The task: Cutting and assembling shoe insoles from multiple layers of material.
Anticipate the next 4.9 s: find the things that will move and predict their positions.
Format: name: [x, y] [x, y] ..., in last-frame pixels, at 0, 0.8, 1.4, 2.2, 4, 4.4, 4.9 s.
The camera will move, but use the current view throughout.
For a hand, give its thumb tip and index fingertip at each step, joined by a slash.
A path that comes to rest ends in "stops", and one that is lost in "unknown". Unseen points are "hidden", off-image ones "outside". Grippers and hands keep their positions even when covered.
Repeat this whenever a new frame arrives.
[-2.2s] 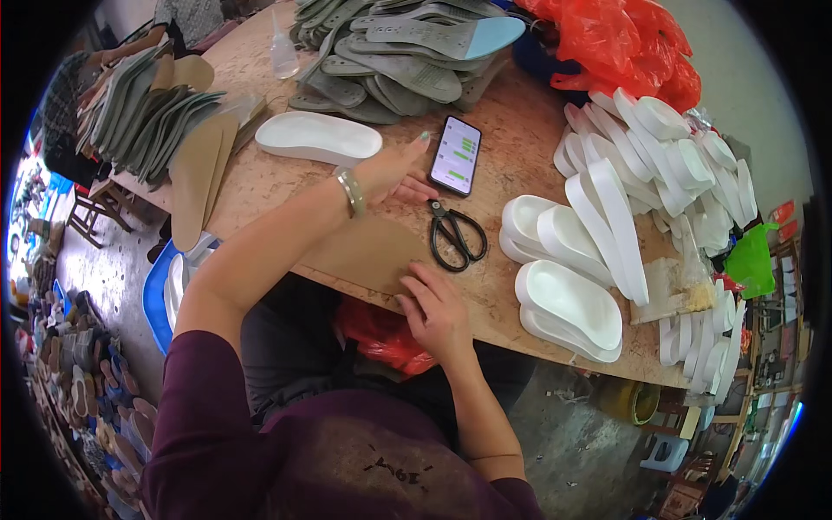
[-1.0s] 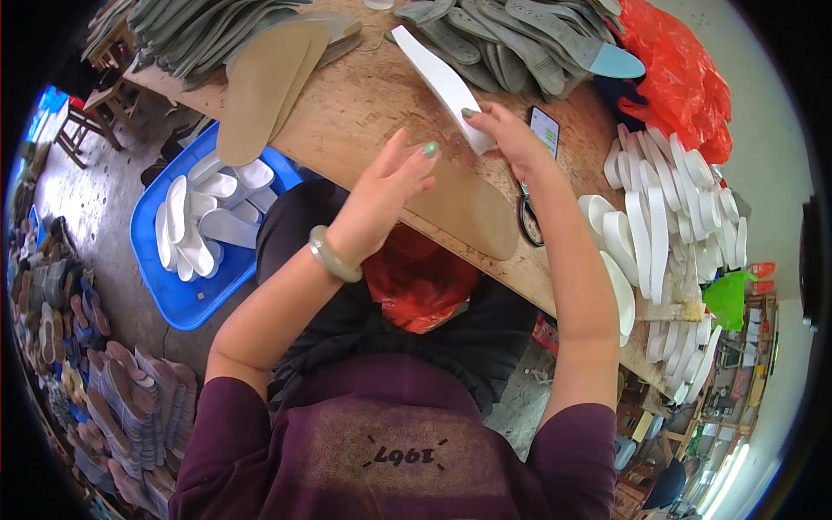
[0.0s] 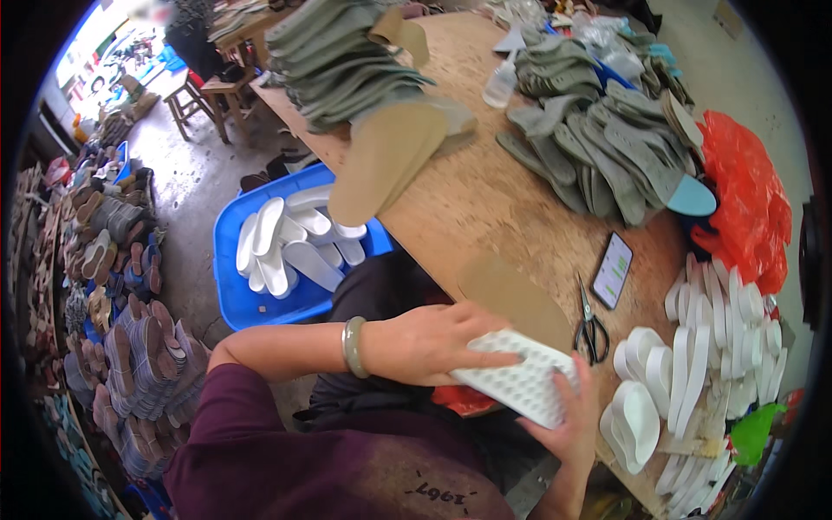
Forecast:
white shoe sole: [514, 373] [589, 299] [511, 302] [505, 300] [525, 315] [533, 342] [511, 327]
tan insole sheet: [515, 299] [515, 299] hidden hidden hidden [554, 310] [512, 338]
left hand: [461, 379]/[518, 357] [435, 306]/[443, 268] [437, 304]/[441, 277] [438, 302]/[442, 276] [465, 311]/[509, 292] [478, 323]/[513, 327] [477, 318]/[508, 336]
right hand: [521, 424]/[553, 374] [571, 368]/[607, 326] [528, 361]/[554, 318] [524, 358]/[549, 314] [550, 360]/[558, 341] [601, 368]/[608, 346] [577, 386]/[584, 356]

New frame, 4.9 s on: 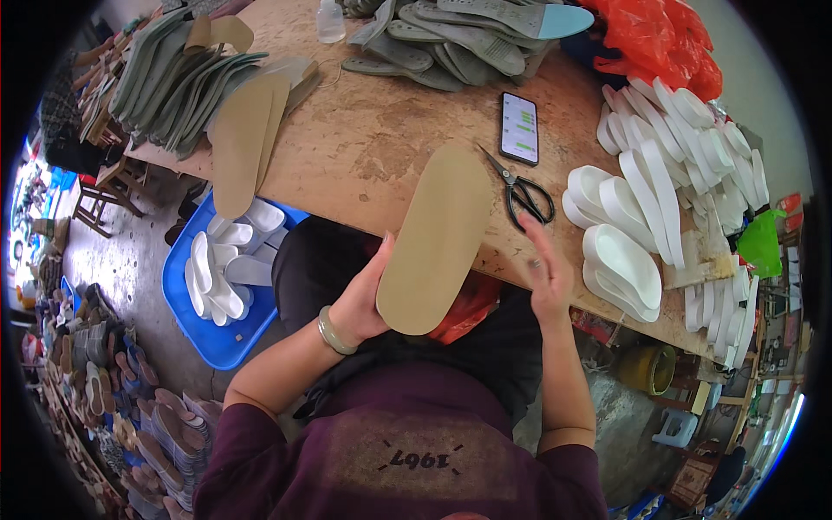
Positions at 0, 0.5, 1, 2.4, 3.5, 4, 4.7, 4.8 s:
white shoe sole: [428, 229] [406, 227] [406, 222] hidden hidden hidden hidden hidden
tan insole sheet: [435, 239] [423, 249] [428, 241] [402, 206] [397, 208] stops
left hand: [390, 236]/[434, 239] [377, 249]/[422, 252] [378, 250]/[421, 248] [416, 260]/[418, 214] [342, 187]/[339, 169] [342, 190]/[336, 172] [341, 190]/[336, 179] [340, 189]/[334, 179]
right hand: [530, 256]/[525, 223] [445, 269]/[432, 228] [418, 348]/[406, 276] [434, 249]/[432, 203] [396, 182]/[396, 171] [349, 174]/[348, 167] [358, 177]/[358, 170] [357, 177]/[357, 171]

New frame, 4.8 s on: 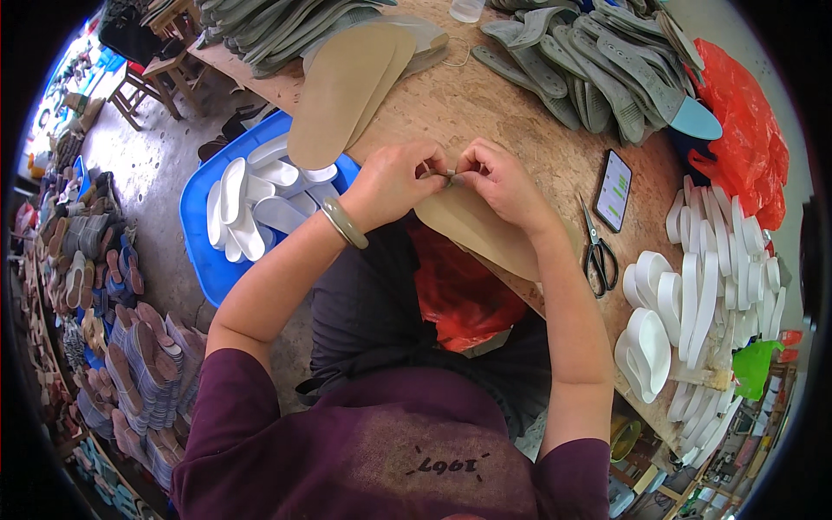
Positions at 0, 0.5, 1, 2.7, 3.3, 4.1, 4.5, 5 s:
tan insole sheet: [489, 227] [486, 227] [486, 225] [475, 238] [490, 236] [487, 230] [483, 229] [516, 242]
left hand: [441, 183]/[437, 169] [436, 168]/[430, 159] [444, 183]/[437, 170] [441, 177]/[436, 173] [446, 180]/[441, 171] [493, 292]/[513, 246] [520, 300]/[544, 249] [500, 275]/[517, 251]
right hand: [461, 177]/[463, 171] [456, 183]/[449, 158] [466, 166]/[457, 142] [460, 185]/[455, 153] [536, 230]/[534, 192] [563, 253]/[571, 226] [554, 219]/[556, 194] [591, 244]/[590, 225]

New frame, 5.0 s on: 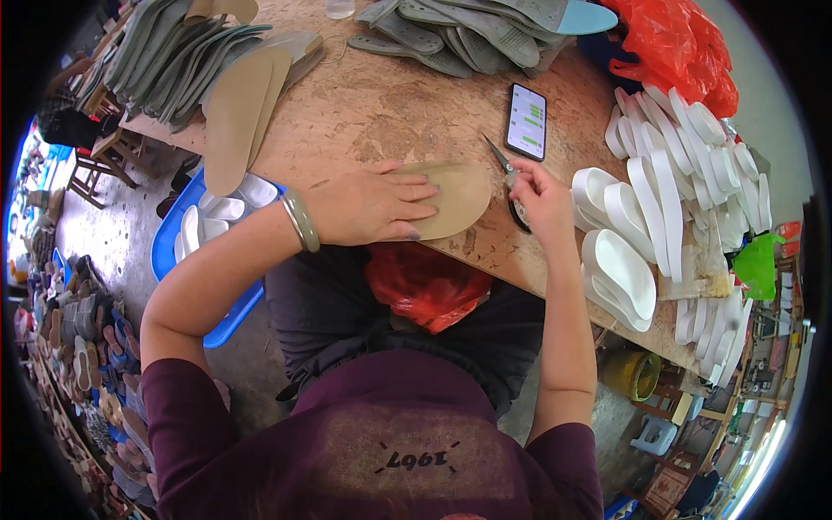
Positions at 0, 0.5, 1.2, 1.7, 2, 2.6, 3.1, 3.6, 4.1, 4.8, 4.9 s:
white shoe sole: hidden [449, 236] [432, 223] [410, 204] [396, 210] [403, 213] [409, 213] [410, 214] [408, 211] [402, 202] [412, 206]
tan insole sheet: [422, 200] [456, 198] [437, 190] [450, 192] [444, 206] [437, 202] [438, 203] [442, 207] [437, 202] [444, 212] [445, 206]
black-handled scissors: [512, 178] [514, 181] [490, 166] [529, 197] [527, 201] [458, 199] [448, 174] [433, 198] [431, 219] [405, 198] [427, 144]
left hand: [413, 236]/[429, 209] [433, 257]/[447, 206] [420, 235]/[455, 193] [453, 257]/[477, 215] [454, 266]/[473, 238] [455, 264]/[469, 250] [461, 265]/[473, 252] [462, 268]/[473, 257] [461, 267]/[469, 256] [459, 266]/[471, 254] [458, 264]/[475, 250]
right hand: [516, 181]/[511, 163] [515, 203]/[524, 179] [478, 199]/[496, 160] [524, 224]/[540, 180] [520, 224]/[535, 194] [462, 202]/[455, 171] [446, 179]/[433, 159] [451, 199]/[419, 178] [437, 200]/[418, 180] [428, 185]/[395, 177] [425, 161]/[403, 151]

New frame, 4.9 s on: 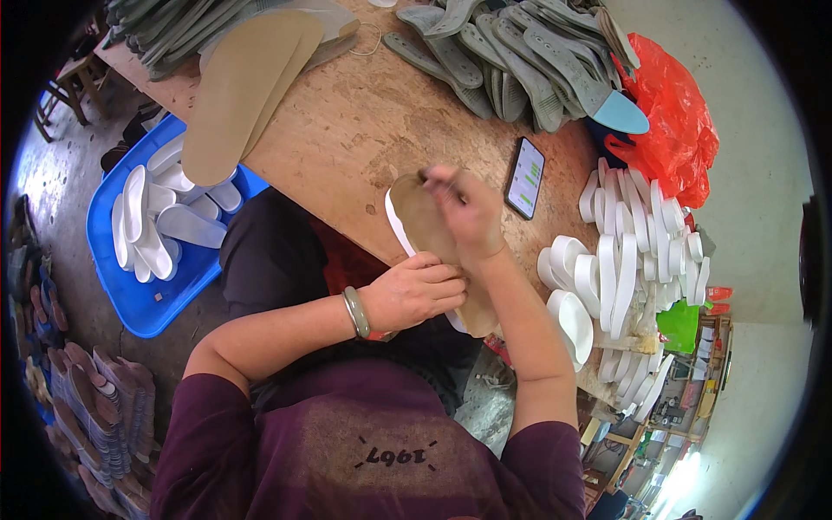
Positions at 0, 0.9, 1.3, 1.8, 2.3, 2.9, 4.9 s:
white shoe sole: [404, 239] [402, 213] [407, 213] [409, 207] hidden hidden [370, 221]
tan insole sheet: [438, 247] [415, 269] [414, 269] [415, 269] [378, 213] [377, 215] [398, 197]
black-handled scissors: [442, 186] [432, 184] [433, 231] [452, 185] [508, 194] [459, 209] [512, 218]
left hand: [441, 304]/[461, 295] [448, 299]/[443, 246] [441, 308]/[445, 258] [438, 299]/[446, 251] [425, 297]/[437, 240] [428, 301]/[444, 247] [462, 314]/[470, 254]
right hand: [432, 199]/[418, 187] [444, 189]/[447, 169] [448, 210]/[442, 193] [443, 191]/[439, 177] [488, 196]/[491, 183] [454, 211]/[452, 196] [494, 220]/[496, 203]

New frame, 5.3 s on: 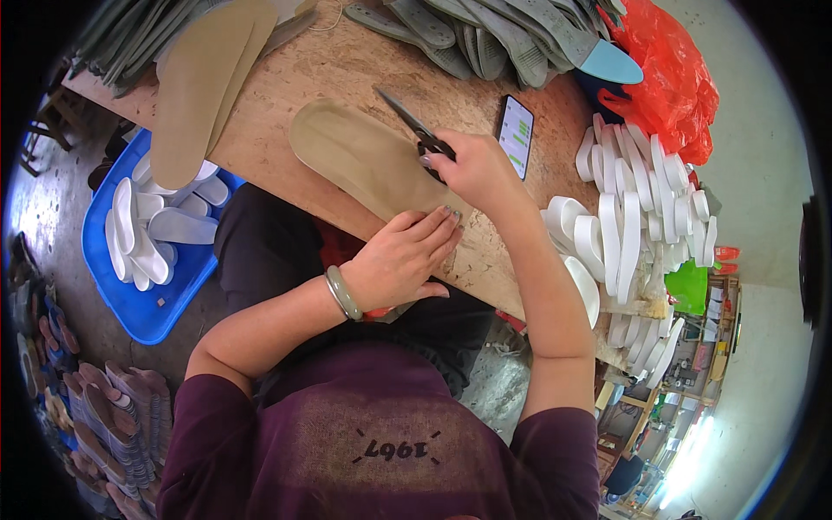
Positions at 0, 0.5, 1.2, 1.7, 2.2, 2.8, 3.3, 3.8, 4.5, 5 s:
white shoe sole: [344, 191] [340, 183] [338, 185] [343, 170] hidden hidden hidden hidden hidden hidden
tan insole sheet: [377, 162] [379, 161] [380, 164] [382, 151] [442, 179] [435, 195] [385, 184] [395, 177] [380, 177] [378, 180]
black-handled scissors: [426, 139] [404, 134] [388, 144] [471, 167] [512, 156] [514, 112] [449, 172] [475, 131] [385, 133] [338, 127]
left hand: [443, 291]/[457, 230] [441, 287]/[455, 228] [440, 286]/[456, 228] [443, 285]/[461, 227] [445, 294]/[461, 240] [427, 289]/[419, 241] [442, 265]/[434, 202] [446, 268]/[442, 206] stops
right hand: [431, 160]/[430, 143] [421, 149]/[414, 132] [411, 158]/[395, 141] [461, 180]/[465, 160] [494, 166]/[500, 142] [505, 110]/[512, 93] [442, 175]/[440, 154] [461, 148]/[463, 122] [393, 146]/[388, 121] [353, 138]/[341, 118]

